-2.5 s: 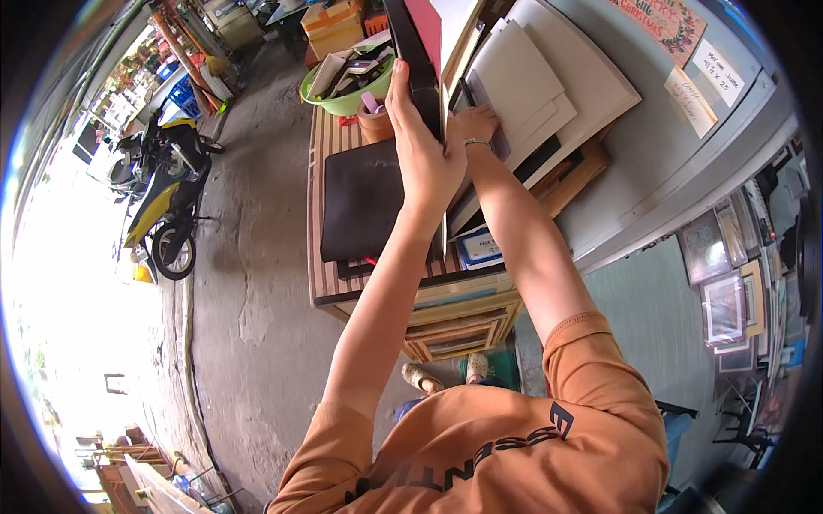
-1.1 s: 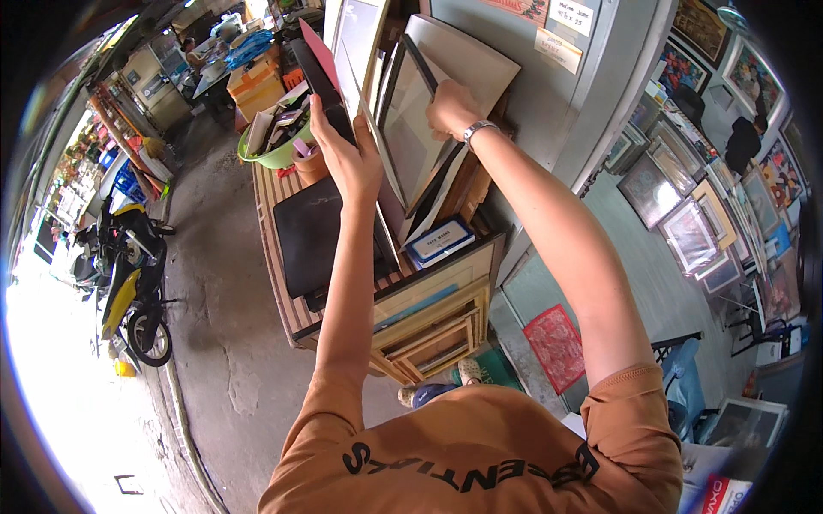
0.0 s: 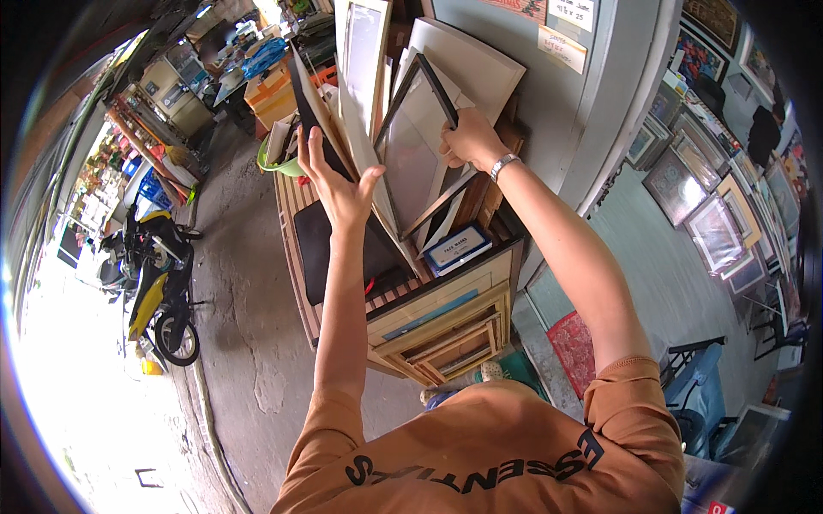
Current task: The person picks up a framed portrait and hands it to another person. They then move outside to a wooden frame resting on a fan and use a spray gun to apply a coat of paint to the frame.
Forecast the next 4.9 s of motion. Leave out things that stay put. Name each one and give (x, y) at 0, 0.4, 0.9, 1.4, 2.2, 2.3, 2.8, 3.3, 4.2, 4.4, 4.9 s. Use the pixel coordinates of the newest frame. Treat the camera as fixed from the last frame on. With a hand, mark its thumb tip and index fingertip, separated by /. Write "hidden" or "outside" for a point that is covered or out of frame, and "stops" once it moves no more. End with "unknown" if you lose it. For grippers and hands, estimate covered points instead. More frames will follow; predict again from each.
black picture frame with glass: (424, 144) (438, 156) (469, 186) (548, 254) (510, 175) (488, 153) (391, 147) (380, 148) (438, 81) (521, 106) (630, 289)
white backing sheet: (368, 148) (388, 166) (475, 193) (562, 256) (522, 186) (492, 161) (357, 187) (357, 187) (370, 173) (376, 186) hidden
bunch of black, pink and cream mat boards: (332, 139) (336, 140) (334, 141) (348, 130) (339, 152) (337, 147) (333, 139) (329, 138) (331, 149) (330, 152) (346, 148)
left hand: (391, 169)/(313, 132) (387, 155)/(317, 130) (360, 153)/(312, 132) (374, 146)/(339, 115) (344, 158)/(318, 129) (343, 158)/(318, 129) (363, 149)/(314, 130) (352, 175)/(303, 147) (361, 182)/(308, 176) (366, 190)/(322, 185) (379, 183)/(350, 181)
right hand: (446, 134)/(448, 142) (462, 152)/(466, 156) (525, 177)/(513, 185) (641, 279)/(630, 264) (613, 179)/(590, 167) (579, 136)/(556, 131) (384, 129)/(389, 126) (380, 131)/(385, 131) (461, 58)/(467, 66) (580, 86)/(586, 95) (657, 336)/(665, 335)

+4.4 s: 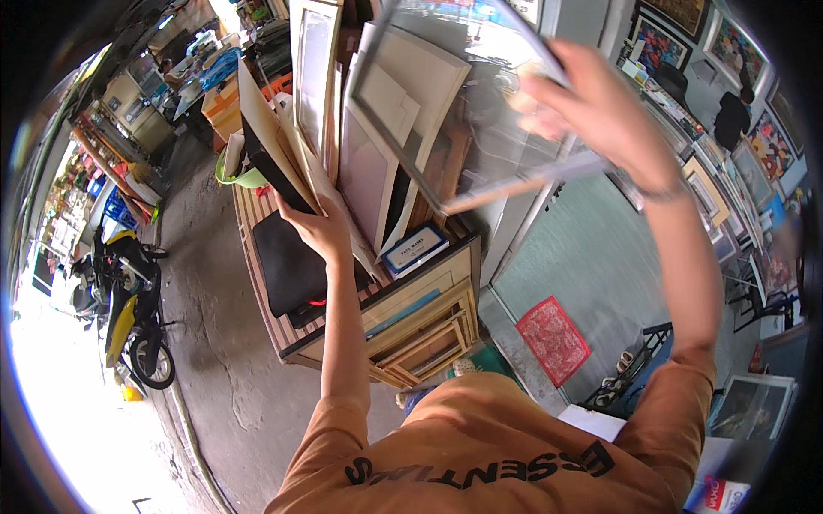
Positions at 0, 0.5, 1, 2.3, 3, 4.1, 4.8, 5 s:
black picture frame with glass: (463, 103) (593, 279) (612, 327) (589, 375) (650, 327) (715, 247) (721, 267) (723, 273)
bunch of black, pink and cream mat boards: (285, 161) (302, 155) (380, 129) (372, 161) (372, 161) hidden hidden hidden
left hand: (320, 197)/(276, 194) (333, 189)/(304, 189) (399, 165)/(378, 151) (515, 377)/(516, 361) (618, 287)/(620, 277) (699, 213)/(700, 200) (717, 232)/(713, 236) (717, 239)/(714, 243)
right hand: (525, 78)/(532, 87) (625, 324)/(634, 322) (623, 351)/(628, 344) (643, 411)/(643, 406) (677, 331)/(682, 328) (734, 278)/(739, 277) (726, 306)/(722, 312) (728, 309)/(724, 315)

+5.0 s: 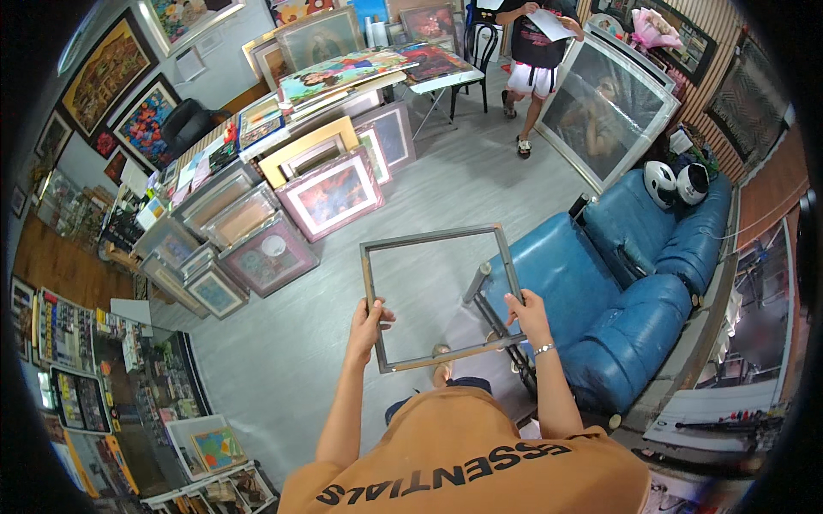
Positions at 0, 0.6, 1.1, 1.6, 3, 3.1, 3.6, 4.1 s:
black picture frame with glass: (441, 297) (460, 215) (459, 195) (459, 194) (443, 200) (441, 204) (426, 225) (421, 248)
portrait photo with blue background: (550, 24) (550, 24) (550, 24) (445, 118) (433, 155) (428, 161) (406, 188) (404, 218)
left hand: (378, 302)/(383, 302) (401, 212)/(407, 218) (406, 176)/(417, 185) (396, 181)/(412, 188) (399, 201)/(395, 193) (397, 202)/(394, 194) (379, 225)/(379, 225) (366, 249)/(371, 247)
right hand: (507, 296)/(512, 304) (519, 231)/(519, 242) (519, 211)/(514, 221) (522, 215)/(512, 219) (498, 225)/(503, 225) (497, 228)/(501, 229) (478, 247)/(484, 249) (472, 274)/(479, 276)

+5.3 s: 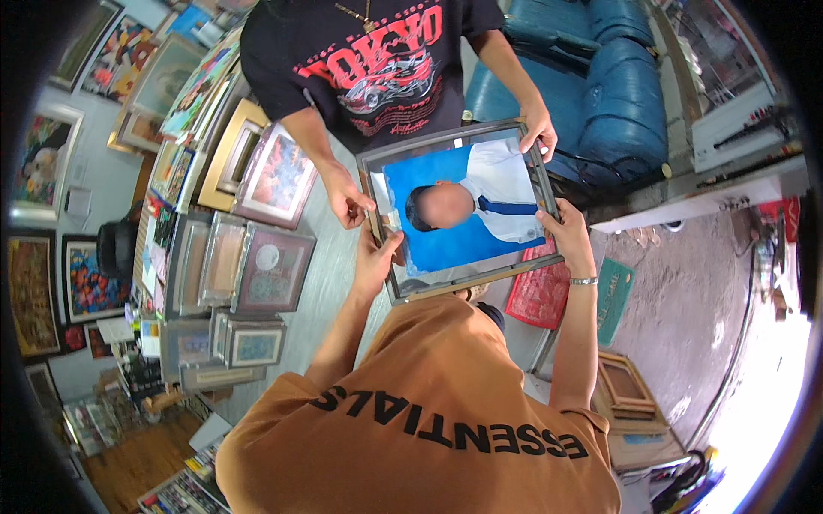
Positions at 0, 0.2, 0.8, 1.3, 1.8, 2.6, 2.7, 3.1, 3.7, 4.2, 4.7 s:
black picture frame with glass: (460, 209) (463, 216) (471, 220) (594, 266) hidden hidden hidden hidden hidden hidden hidden
portrait photo with blue background: (463, 206) (466, 214) (469, 215) (596, 260) hidden hidden hidden hidden hidden hidden hidden
left hand: (401, 232)/(391, 219) (403, 243)/(397, 237) (405, 248)/(406, 251) (457, 302)/(463, 305) (406, 270)/(409, 274) (451, 260)/(438, 260) (472, 258)/(459, 256) (601, 227)/(592, 228) (656, 231)/(651, 231) (717, 252)/(711, 251) (765, 266)/(762, 263)
right hand: (538, 215)/(542, 209) (538, 226)/(542, 222) (597, 270)/(578, 269) (504, 372)/(509, 374) (508, 343)/(505, 346) (543, 356)/(536, 359) (574, 351)/(567, 353) (633, 336)/(627, 337) (640, 347)/(634, 356) (744, 334)/(739, 338) (716, 330)/(710, 333)

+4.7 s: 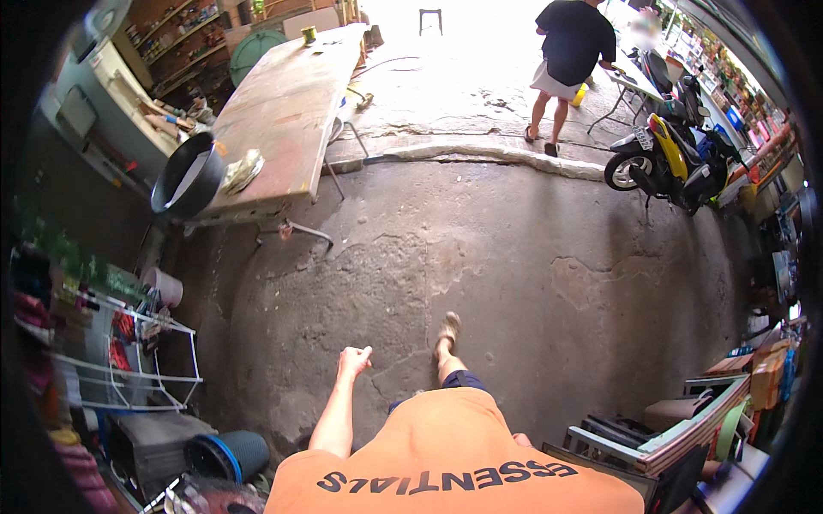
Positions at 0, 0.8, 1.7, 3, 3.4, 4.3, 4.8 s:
left hand: (370, 355)/(370, 362) (377, 245)/(379, 258) (396, 118)/(394, 123) (409, 55)/(408, 58) (412, 30)/(411, 31) (439, 20)/(439, 23) (452, 6)/(452, 8)
right hand: (503, 436)/(507, 441) (475, 179)/(478, 185) (475, 104)/(477, 108) (464, 30)/(464, 32) (459, 26)/(461, 27) (481, 13)/(481, 14) (488, 7)/(489, 7)

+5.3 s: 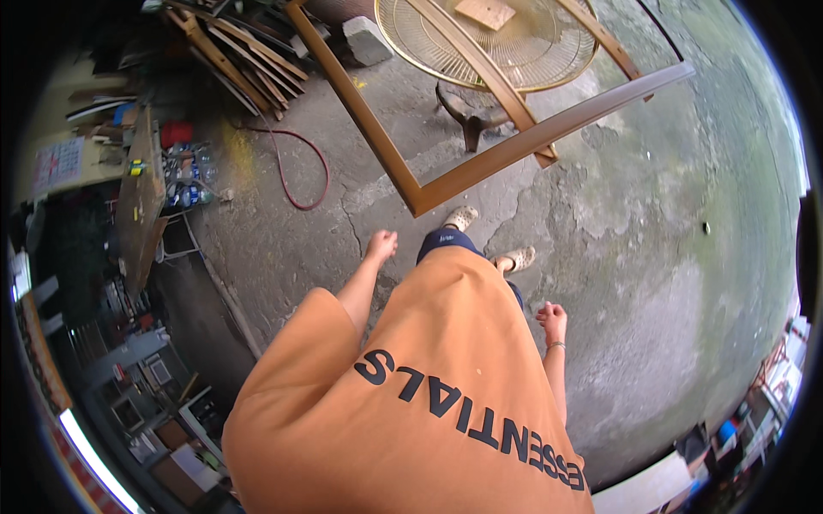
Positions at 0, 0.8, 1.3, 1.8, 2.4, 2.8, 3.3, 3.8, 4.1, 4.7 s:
left hand: (398, 234)/(399, 240) (486, 230)/(487, 238) (480, 260)/(485, 267) (524, 288)/(526, 294) (504, 255)/(507, 260) (498, 241)/(500, 249) (497, 237)/(497, 243) (496, 243)/(498, 248) (505, 236)/(502, 239) (534, 291)/(536, 293)
right hand: (549, 301)/(544, 308) (609, 284)/(607, 296) (615, 213)/(617, 225) (584, 179)/(591, 184) (593, 187)/(598, 198) (599, 193)/(600, 205) (602, 198)/(602, 207) (597, 192)/(598, 198) (599, 194)/(599, 200) (635, 221)/(637, 225)

